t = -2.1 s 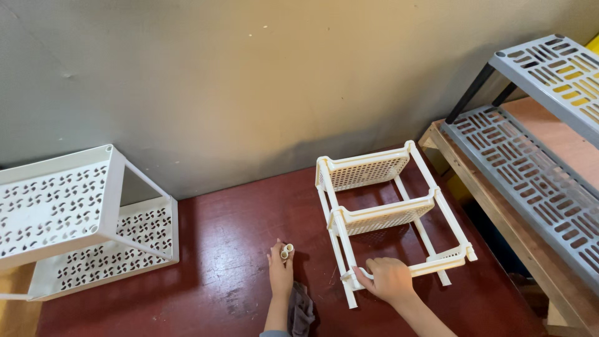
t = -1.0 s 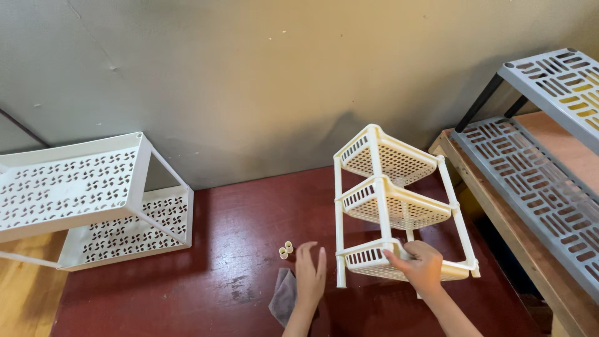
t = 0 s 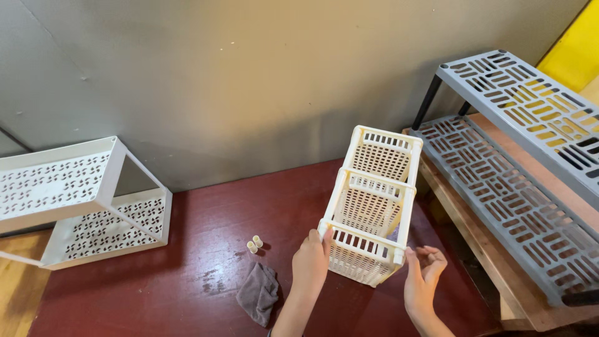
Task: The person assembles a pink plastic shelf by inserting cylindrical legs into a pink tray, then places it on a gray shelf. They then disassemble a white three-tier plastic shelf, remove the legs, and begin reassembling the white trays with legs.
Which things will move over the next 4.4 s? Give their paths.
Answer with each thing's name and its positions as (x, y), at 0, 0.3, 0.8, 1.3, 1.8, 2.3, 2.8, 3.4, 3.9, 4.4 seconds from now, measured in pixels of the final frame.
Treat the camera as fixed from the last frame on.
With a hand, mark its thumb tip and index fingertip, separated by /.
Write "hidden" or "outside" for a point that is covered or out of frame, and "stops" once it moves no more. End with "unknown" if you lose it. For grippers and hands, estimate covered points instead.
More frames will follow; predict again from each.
white tiered plastic basket rack: (370, 206) (376, 211) (372, 208) (372, 210) (372, 211) (372, 210) (367, 211) (361, 202) (354, 198) (356, 200)
white perforated plastic tray: (384, 154) (390, 160) (386, 158) (386, 159) (384, 160) (382, 159) (379, 158) (371, 153) (363, 150) (365, 153)
short white plastic leg: hidden hidden hidden hidden hidden (320, 236) (309, 256) (244, 244) stops
left hand: (332, 232)/(319, 244) (333, 230)/(324, 244) (327, 229)/(315, 242) (320, 229)/(320, 245) (325, 235)/(316, 252) (323, 235)/(318, 249) (309, 238)/(311, 264) (248, 243)/(244, 243) (246, 246)/(242, 241) (240, 247)/(226, 228)
right hand: (412, 252)/(426, 247) (371, 243)/(376, 238) (362, 236)/(373, 238) (361, 237)/(372, 236) (362, 239)/(377, 241) (362, 240)/(379, 245) (364, 239)/(375, 241) (315, 219)/(333, 201) (318, 214)/(322, 208) (319, 216)/(324, 213)

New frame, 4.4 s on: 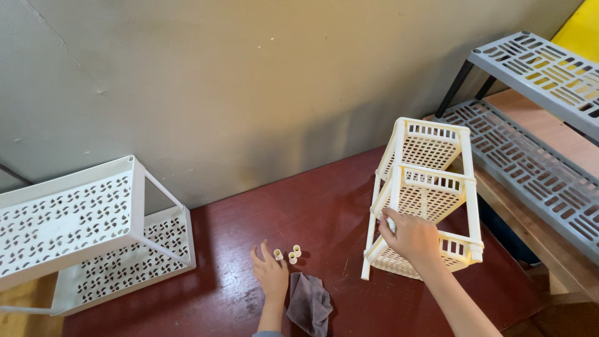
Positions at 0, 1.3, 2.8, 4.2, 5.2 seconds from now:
white tiered plastic basket rack: (423, 197) (433, 207) (433, 227) (430, 225) (437, 228)
white perforated plastic tray: (429, 146) (426, 156) (423, 181) stops
short white plastic leg: hidden hidden (375, 269) (335, 295) (281, 282)
left hand: (281, 259)/(264, 240) (365, 273)/(354, 269) (384, 274)/(377, 274) (351, 294)/(336, 297) (292, 283)/(283, 276)
right hand: (383, 218)/(385, 214) (466, 239)/(459, 233) (503, 252)/(487, 248) (507, 252)/(490, 246) (452, 244)/(450, 229)

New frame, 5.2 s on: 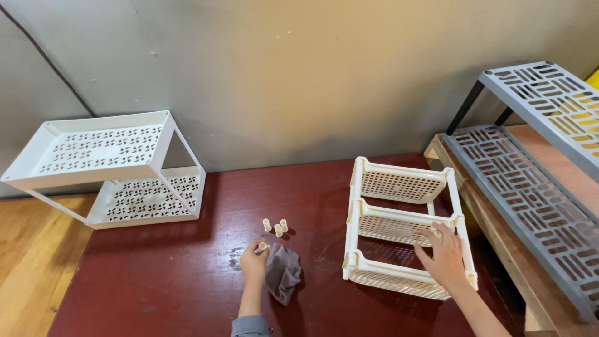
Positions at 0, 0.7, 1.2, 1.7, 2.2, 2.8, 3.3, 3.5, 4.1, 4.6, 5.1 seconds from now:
white tiered plastic basket rack: (405, 227) (398, 223) (398, 223) (401, 224) (403, 235) (402, 235) (401, 241) (396, 252) (399, 250) (394, 246) (394, 246)
white perforated plastic tray: (402, 183) (396, 178) (396, 178) (400, 180) (397, 189) (397, 188) (394, 194) (387, 203) (388, 203) (383, 202) (383, 202)
short white plastic leg: (261, 247) (263, 236) stops
left hand: (268, 248)/(263, 241) (266, 236)/(262, 227) (271, 237)/(256, 217) (357, 247)/(349, 237) (360, 261)/(351, 242) (359, 244)/(359, 228) (360, 254)/(355, 240) (363, 270)/(359, 260) (352, 189)/(341, 188) (337, 191)/(342, 202) (337, 187)/(339, 200)
right hand: (416, 245)/(418, 232) (383, 243)/(389, 218) (385, 246)/(392, 219) (410, 236)/(417, 223) (457, 245)/(458, 239) (451, 239)/(438, 237) (441, 247)/(437, 252) (450, 238)/(445, 244) (432, 186)/(433, 187) (428, 182)/(425, 192) (427, 183)/(424, 193)

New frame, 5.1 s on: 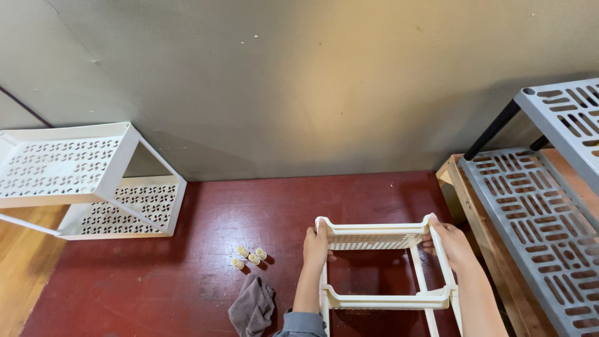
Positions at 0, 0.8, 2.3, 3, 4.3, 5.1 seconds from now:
white tiered plastic basket rack: (384, 295) (382, 291) (387, 295) (386, 300) outside (353, 326)
white perforated plastic tray: (376, 236) (375, 231) (377, 236) (385, 238) (431, 277) (383, 257)
left hand: (321, 219)/(324, 232) (322, 214)/(319, 222) (322, 228)/(326, 240) (325, 227)/(333, 241) (324, 241)/(321, 251) (292, 239)/(305, 216)
right hand: (433, 218)/(429, 227) (428, 213)/(429, 219) (347, 237)/(361, 224) (354, 241)/(367, 223) outside/(436, 335) (514, 307)/(528, 291)

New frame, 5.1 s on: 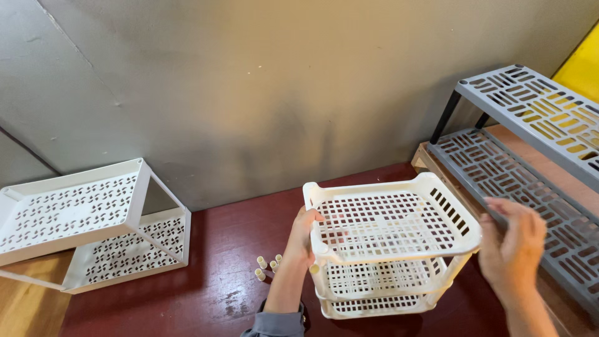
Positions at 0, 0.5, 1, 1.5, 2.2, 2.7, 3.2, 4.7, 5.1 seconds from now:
white tiered plastic basket rack: (382, 279) (377, 301) (386, 306) (383, 309) (388, 309) (404, 274) stops
white perforated plastic tray: (391, 223) (390, 248) (392, 253) (386, 260) (388, 251) (294, 190) (282, 215) (302, 218) (300, 218)
left hand: (321, 218)/(324, 202) (316, 227)/(326, 210) (313, 230)/(324, 220) (309, 233)/(316, 233) (312, 235)/(321, 221) (256, 236)/(258, 220) (250, 229)/(237, 226) (281, 215)/(271, 208) (361, 227)/(356, 224)
right hand: (488, 221)/(494, 207) (450, 214)/(434, 206) (459, 223)/(446, 210) (464, 219)/(445, 210) (453, 224)/(445, 223) (461, 206)/(458, 202) (494, 212)/(490, 201) (372, 279)/(374, 253) (376, 280)/(374, 253)

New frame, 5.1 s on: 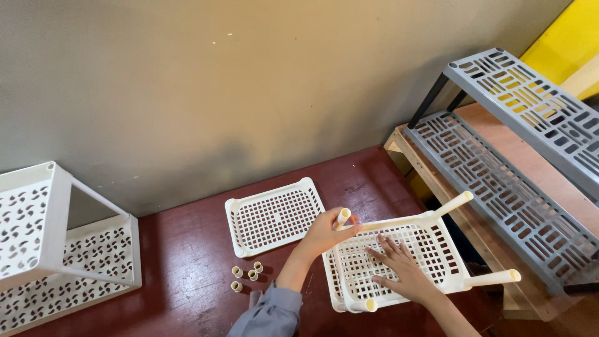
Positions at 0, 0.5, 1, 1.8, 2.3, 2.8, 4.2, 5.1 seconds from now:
long white plastic leg: (340, 222) (340, 223) (342, 223) (339, 224) (336, 223) (329, 228) (321, 223) (274, 208)
left hand: (358, 228)/(350, 223) (349, 208)/(347, 222) (348, 205)/(348, 224) (343, 205)/(348, 223) (347, 212)/(344, 225) (346, 218)/(337, 232) (327, 207)/(331, 222) (277, 196)/(267, 200)

